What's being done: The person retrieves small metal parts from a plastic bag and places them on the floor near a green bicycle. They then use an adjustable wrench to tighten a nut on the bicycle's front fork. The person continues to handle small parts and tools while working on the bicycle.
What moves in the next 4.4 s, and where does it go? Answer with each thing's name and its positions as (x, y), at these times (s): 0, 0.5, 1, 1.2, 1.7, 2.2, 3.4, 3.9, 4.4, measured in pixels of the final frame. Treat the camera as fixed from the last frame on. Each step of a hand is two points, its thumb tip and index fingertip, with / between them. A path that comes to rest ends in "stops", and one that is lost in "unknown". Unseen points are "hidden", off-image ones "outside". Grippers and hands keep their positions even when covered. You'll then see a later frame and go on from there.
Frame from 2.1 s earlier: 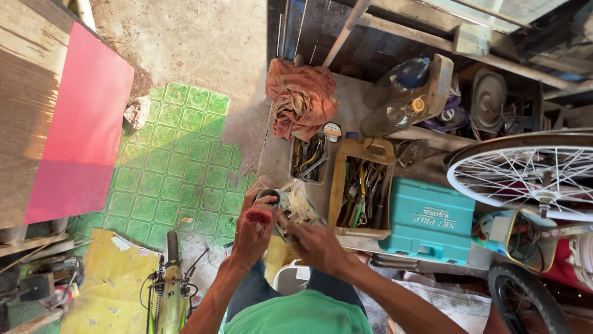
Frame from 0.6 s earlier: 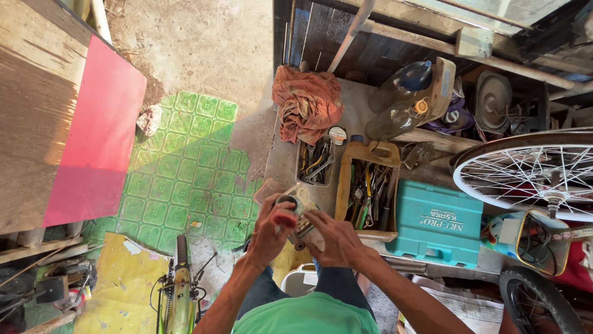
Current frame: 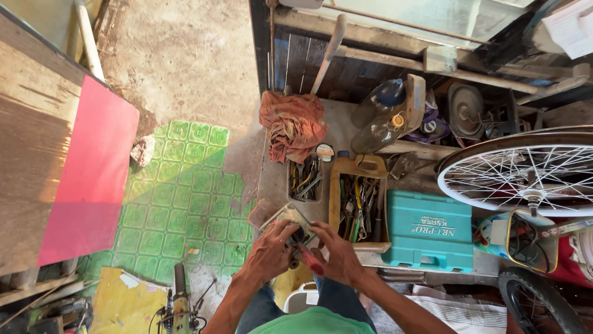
grimy plastic container with red-handled tool: (292, 230) (294, 232) (293, 236) (292, 236) (327, 220) outside outside hidden hidden
left hand: (289, 252)/(296, 229) (291, 244)/(291, 237) (279, 223)/(270, 206) (280, 222)/(274, 213) (313, 205)/(315, 184) (397, 135)/(381, 117) (378, 97)/(365, 91) (356, 154)/(351, 141) (178, 224)/(183, 201)
right hand: (315, 258)/(311, 227) (307, 253)/(314, 227) (292, 267)/(320, 220) (274, 265)/(303, 224) (310, 245)/(342, 210) outside outside outside (239, 273)/(231, 241)

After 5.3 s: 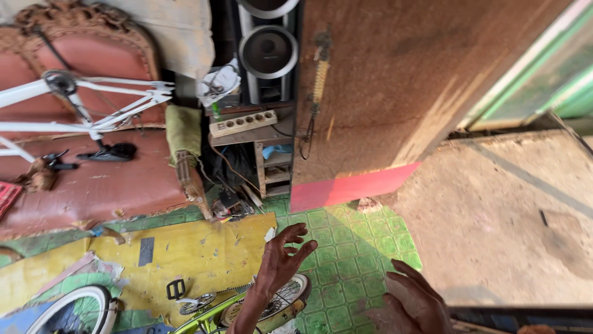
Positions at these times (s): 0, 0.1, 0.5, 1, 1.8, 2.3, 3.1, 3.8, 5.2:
white plastic packet with black cable and scissors: (220, 83) (220, 83) (220, 83) (220, 83) (220, 83) (220, 83) (220, 83) (215, 74) (201, 80)
left hand: (314, 244)/(303, 225) (305, 243)/(294, 225) (279, 238)/(270, 223) (243, 235)/(233, 227) (280, 172)/(263, 177) (262, 153)/(245, 159) (206, 88)/(198, 87) (216, 92)/(212, 76) (200, 80)/(201, 82)
right hand: (390, 298)/(390, 277) (377, 293)/(378, 270) (341, 272)/(341, 255) (337, 246)/(332, 235) (320, 161)/(314, 158) (287, 132)/(282, 126) (237, 88)/(242, 90) (207, 83)/(211, 79) (227, 105)/(226, 103)

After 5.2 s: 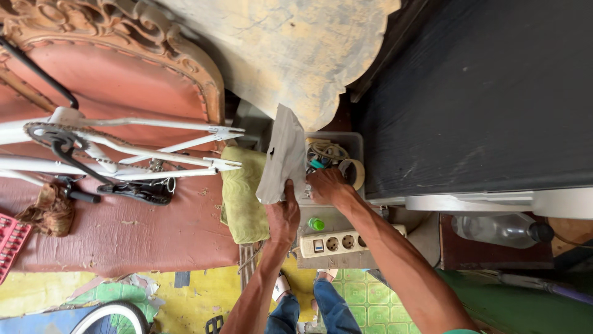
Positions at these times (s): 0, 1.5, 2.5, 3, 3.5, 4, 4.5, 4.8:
white plastic packet with black cable and scissors: (283, 156) (286, 162) (288, 162) (287, 164) (287, 164) (288, 164) (286, 166) (274, 168)
small clear bag of metal parts: hidden hidden (330, 178) (329, 180) (324, 195) (327, 199) (333, 212) (356, 220)
right hand: (316, 193)/(311, 183) (313, 192)/(310, 185) (344, 184)/(339, 181) (332, 196)/(330, 189) (336, 205)/(333, 201) (340, 210)/(341, 210) (346, 213)/(340, 210) (367, 210)/(357, 208)

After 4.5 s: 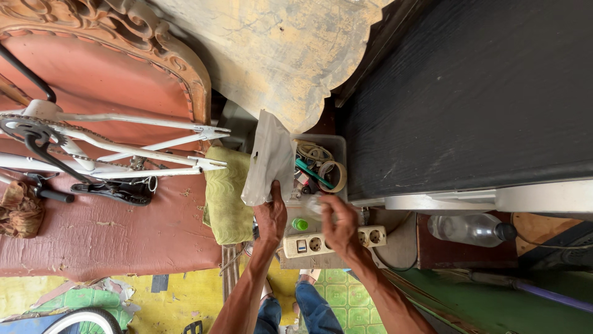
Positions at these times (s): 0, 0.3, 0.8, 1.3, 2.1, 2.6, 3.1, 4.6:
white plastic packet with black cable and scissors: (270, 159) (258, 160) (240, 162) (233, 164) (238, 165) (243, 168) (239, 168) (243, 173)
small clear bag of metal parts: (314, 205) (336, 214) hidden hidden hidden hidden hidden (310, 229)
roll of masking tape: (333, 176) (333, 176) (320, 170) (313, 172) (300, 180) stops
coiled white cord: (313, 153) (313, 153) (313, 153) (313, 153) (297, 170) (303, 168) (304, 170) (314, 172)
teal plastic tool: (313, 173) (313, 173) (313, 173) (313, 173) (292, 171) (301, 166) (300, 172) (300, 159)
left hand: (276, 183)/(271, 175) (268, 182)/(263, 176) (252, 184)/(255, 182) (247, 187)/(251, 186) (252, 186)/(253, 185) (255, 187)/(260, 189) (252, 186)/(252, 184) (256, 191)/(259, 191)
right hand: (327, 206)/(321, 203) (347, 205)/(338, 202) (316, 198)/(325, 182) (319, 188)/(317, 191) (315, 191)/(315, 187) (294, 200)/(300, 181) (308, 193)/(307, 192) (294, 211)/(308, 191)

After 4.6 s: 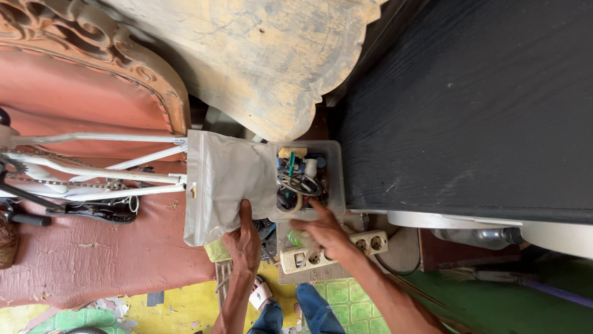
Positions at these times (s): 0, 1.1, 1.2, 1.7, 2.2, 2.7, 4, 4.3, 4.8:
white plastic packet with black cable and scissors: (230, 186) (249, 180) (257, 177) (330, 188) (328, 181) (304, 191) (304, 191) (304, 191) hidden
small clear bag of metal parts: (308, 241) hidden hidden hidden (347, 228) (327, 243) outside outside outside
left hand: (246, 204)/(249, 203) (261, 202)/(263, 197) (269, 199)/(272, 196) (300, 207)/(306, 179) (329, 220)/(305, 171) (288, 228)/(286, 213) outside outside outside
right hand: (289, 224)/(303, 198) (310, 203)/(314, 196) (319, 205)/(327, 192) (346, 226)/(343, 220) (347, 233)/(341, 231) (332, 225)/(323, 227) outside outside outside

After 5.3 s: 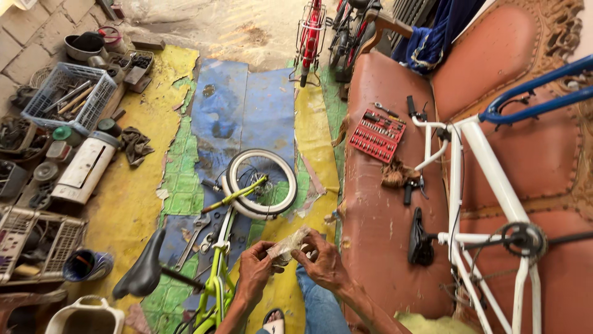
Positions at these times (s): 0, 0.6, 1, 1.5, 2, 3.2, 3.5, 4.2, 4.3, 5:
small clear bag of metal parts: (289, 247) (327, 139) (341, 111) (305, 62) (242, 16) (92, 95) (69, 133) (75, 179) (79, 183) (141, 194)
left hand: (278, 247)/(281, 247) (316, 132)/(322, 141) (322, 95)/(332, 103) (301, 57)/(302, 60) (237, 10)/(237, 14) (84, 94)/(88, 98) (62, 135)/(69, 138) (77, 184)/(84, 185) (80, 187)/(87, 187) (145, 194)/(146, 195)
right hand: (296, 252)/(302, 229) (336, 139)/(333, 145) (348, 109)/(346, 114) (309, 51)/(309, 52) (242, 7)/(244, 12) (78, 94)/(81, 97) (56, 136)/(62, 139) (78, 190)/(78, 193) (80, 192)/(82, 194) (140, 201)/(136, 202)

